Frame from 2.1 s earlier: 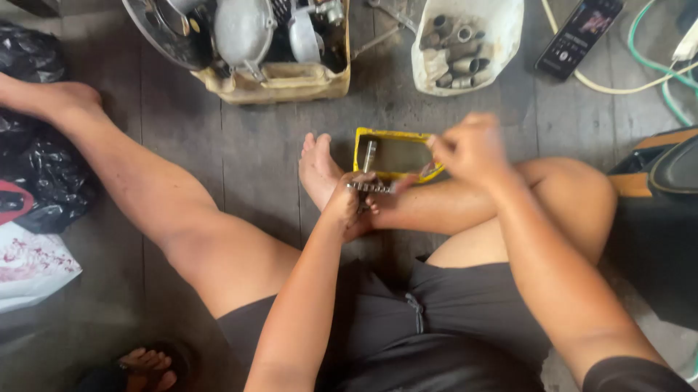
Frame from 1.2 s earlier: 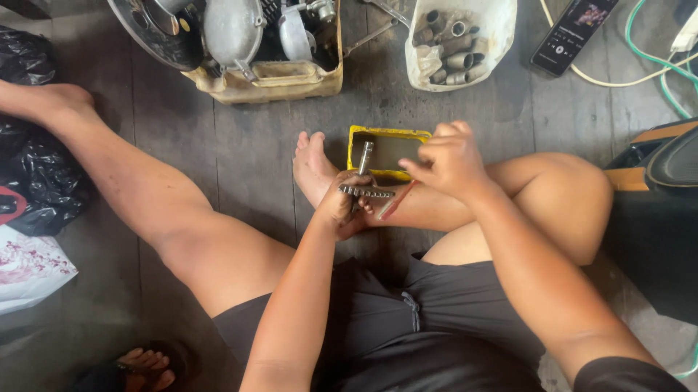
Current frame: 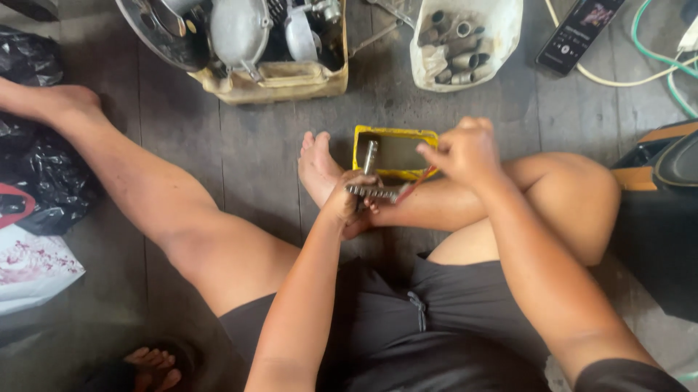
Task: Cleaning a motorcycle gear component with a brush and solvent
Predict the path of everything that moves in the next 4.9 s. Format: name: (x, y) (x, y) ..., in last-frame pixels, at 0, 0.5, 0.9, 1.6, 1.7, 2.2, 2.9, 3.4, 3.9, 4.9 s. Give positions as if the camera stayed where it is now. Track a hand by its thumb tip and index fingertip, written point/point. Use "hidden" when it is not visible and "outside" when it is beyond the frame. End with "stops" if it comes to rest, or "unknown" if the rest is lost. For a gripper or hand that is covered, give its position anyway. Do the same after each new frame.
red toothbrush: (420, 179) (411, 180) (414, 174) (414, 173) (419, 162) (409, 173) (401, 176) (389, 177) (406, 167) (403, 167)
left hand: (374, 177)/(376, 182) (367, 169)/(378, 176) (377, 167)/(377, 179) (371, 161)/(374, 170) (370, 161)/(372, 170) (359, 159)/(367, 172) (358, 161)/(366, 177) (348, 160)/(339, 136) (350, 157)/(335, 144) (352, 160)/(323, 137)
right hand: (421, 149)/(446, 158) (420, 160)/(439, 171) (424, 156)/(443, 169) (420, 155)/(444, 169) (430, 146)/(454, 166) (422, 166)/(438, 178) (413, 170)/(435, 176) (400, 172)/(422, 182) (416, 161)/(441, 181) (418, 166)/(434, 176)

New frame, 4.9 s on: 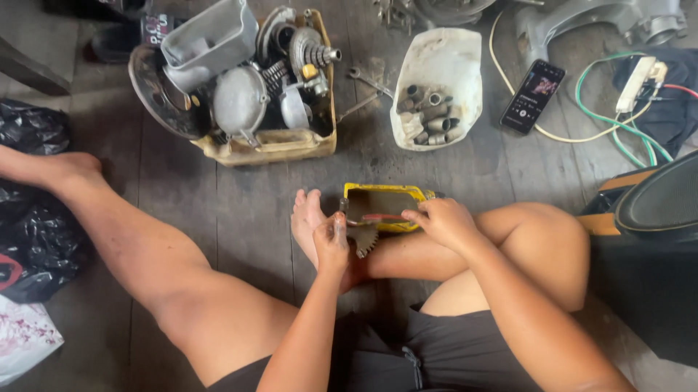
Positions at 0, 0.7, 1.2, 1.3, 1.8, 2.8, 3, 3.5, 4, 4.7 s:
red toothbrush: (393, 218) (393, 219) (389, 236) (392, 219) (394, 218) (396, 219) (393, 233) (389, 221) (391, 238) (390, 224)
left hand: (346, 213)/(319, 193) (347, 212)/(352, 226) (348, 212)/(354, 228) (348, 212)/(354, 227) (350, 213)/(355, 229) (352, 212)/(355, 229) (356, 215)/(356, 230) (349, 216)/(353, 231) (347, 219)/(355, 230) (350, 220)/(352, 220)
right hand: (406, 216)/(422, 224) (413, 219)/(417, 229) (410, 230)/(412, 239) (411, 218)/(413, 229) (414, 218)/(419, 225) (416, 221)/(417, 228) (412, 231)/(414, 238) (408, 221)/(414, 229) (409, 234)/(412, 241) (407, 225)/(414, 233)

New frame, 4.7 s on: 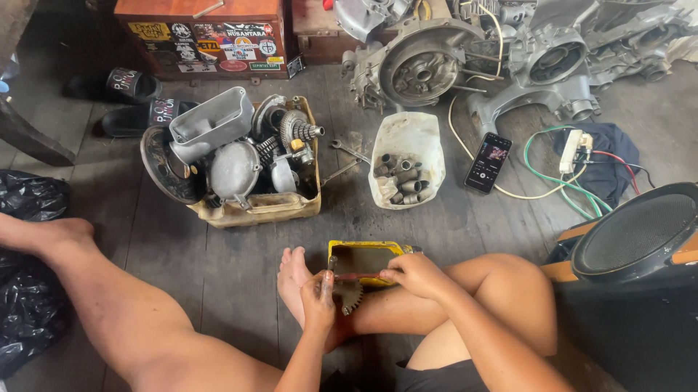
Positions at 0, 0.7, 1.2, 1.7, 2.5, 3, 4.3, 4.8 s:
red toothbrush: (368, 275) (367, 291) (375, 281) (374, 279) (373, 268) (375, 271) (374, 277) (375, 280)
left hand: (330, 275)/(333, 275) (330, 271)/(336, 275) (329, 272)/(301, 250) (324, 265)/(320, 259) (327, 264)/(336, 284) (328, 266)/(338, 284) (320, 265)/(314, 260) (334, 263)/(334, 284)

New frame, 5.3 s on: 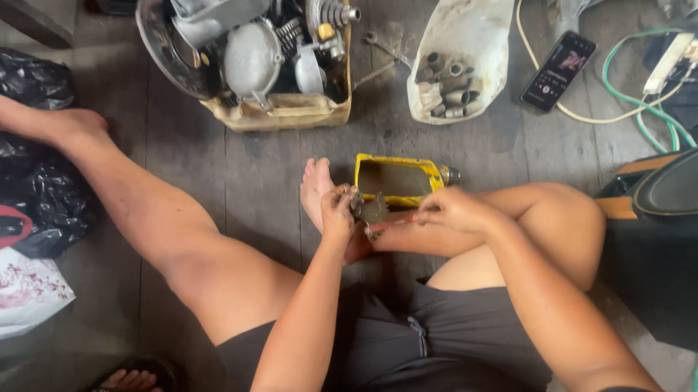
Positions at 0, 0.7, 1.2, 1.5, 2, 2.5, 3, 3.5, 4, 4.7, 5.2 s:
red toothbrush: (399, 222) (402, 200) (398, 229) (401, 229) (403, 200) (403, 194) (401, 199) (399, 209) (404, 199) (403, 205) (401, 210)
right hand: (421, 218)/(420, 221) (420, 201)/(424, 209) (419, 224)/(420, 228) (423, 223)/(423, 228) (424, 203)/(430, 206) (424, 198)/(428, 201) (421, 203)/(425, 207) (419, 209)/(422, 211) (425, 209)/(428, 215) (425, 209)/(423, 210) (421, 211)/(418, 211)

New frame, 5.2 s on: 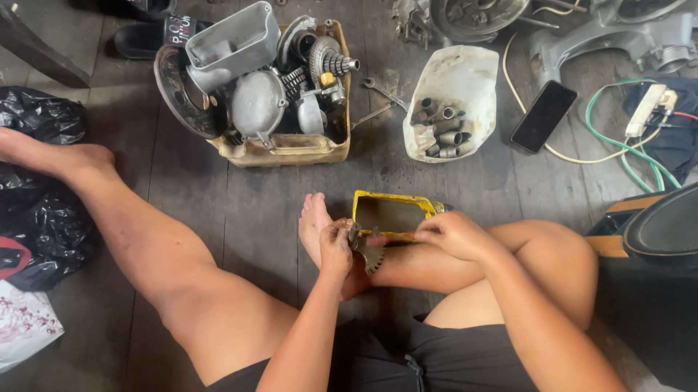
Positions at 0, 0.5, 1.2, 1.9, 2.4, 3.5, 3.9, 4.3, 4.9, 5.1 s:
metal sector gear with shaft: (366, 247) (365, 246) (365, 243) (366, 241) (366, 242) (365, 237) (368, 234) stops
red toothbrush: (399, 237) (397, 244) (396, 228) (396, 247) (396, 242) (393, 251) (397, 221) (396, 225) (412, 216) (403, 228)
left hand: (350, 220)/(353, 231) (349, 220)/(353, 235) (348, 218)/(352, 234) (349, 216)/(352, 234) (348, 216)/(352, 230) (348, 214)/(355, 229) (349, 215)/(354, 223) (376, 233)/(371, 226) (378, 244)/(371, 229) (375, 243)/(366, 229)
right hand: (418, 238)/(416, 238) (417, 241)/(412, 242) (419, 235)/(419, 236) (417, 246)/(413, 246) (418, 240)/(414, 241) (419, 246)/(415, 243) (422, 226)/(423, 222) (419, 237)/(419, 236) (435, 235)/(437, 235) (424, 247)/(421, 244)

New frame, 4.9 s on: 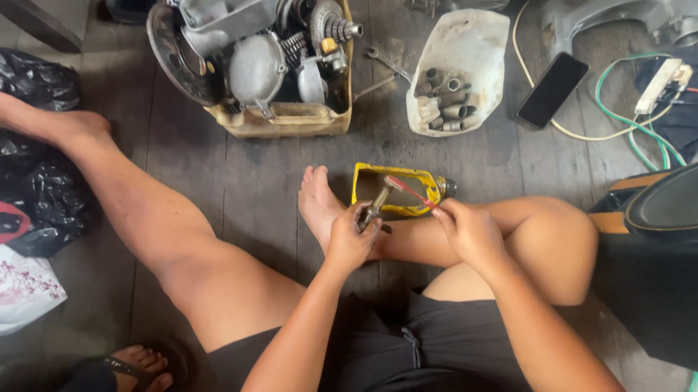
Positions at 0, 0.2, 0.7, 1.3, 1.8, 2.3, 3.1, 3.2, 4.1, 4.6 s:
metal sector gear with shaft: (373, 210) (370, 207) (356, 204) (353, 204) (354, 204) (358, 207) (364, 208) (363, 208) (356, 210) (356, 211)
red toothbrush: (416, 195) (405, 207) (388, 206) (393, 206) (390, 211) (394, 203) (388, 210) (401, 202) (389, 214) (386, 215)
left hand: (380, 222)/(373, 207) (376, 222)/(368, 208) (367, 215)/(357, 200) (364, 211)/(358, 197) (363, 211)/(355, 198) (367, 217)/(360, 201) (367, 218)/(358, 195) (366, 219)/(357, 194) (361, 213)/(359, 208) (361, 212)/(359, 208)
right hand: (438, 215)/(440, 215) (426, 226)/(423, 224) (408, 229)/(404, 220) (409, 228)/(405, 220) (408, 230)/(404, 225) (409, 223)/(406, 217) (414, 231)/(406, 218) (422, 223)/(415, 211) (409, 233)/(400, 219) (410, 235)/(401, 220)

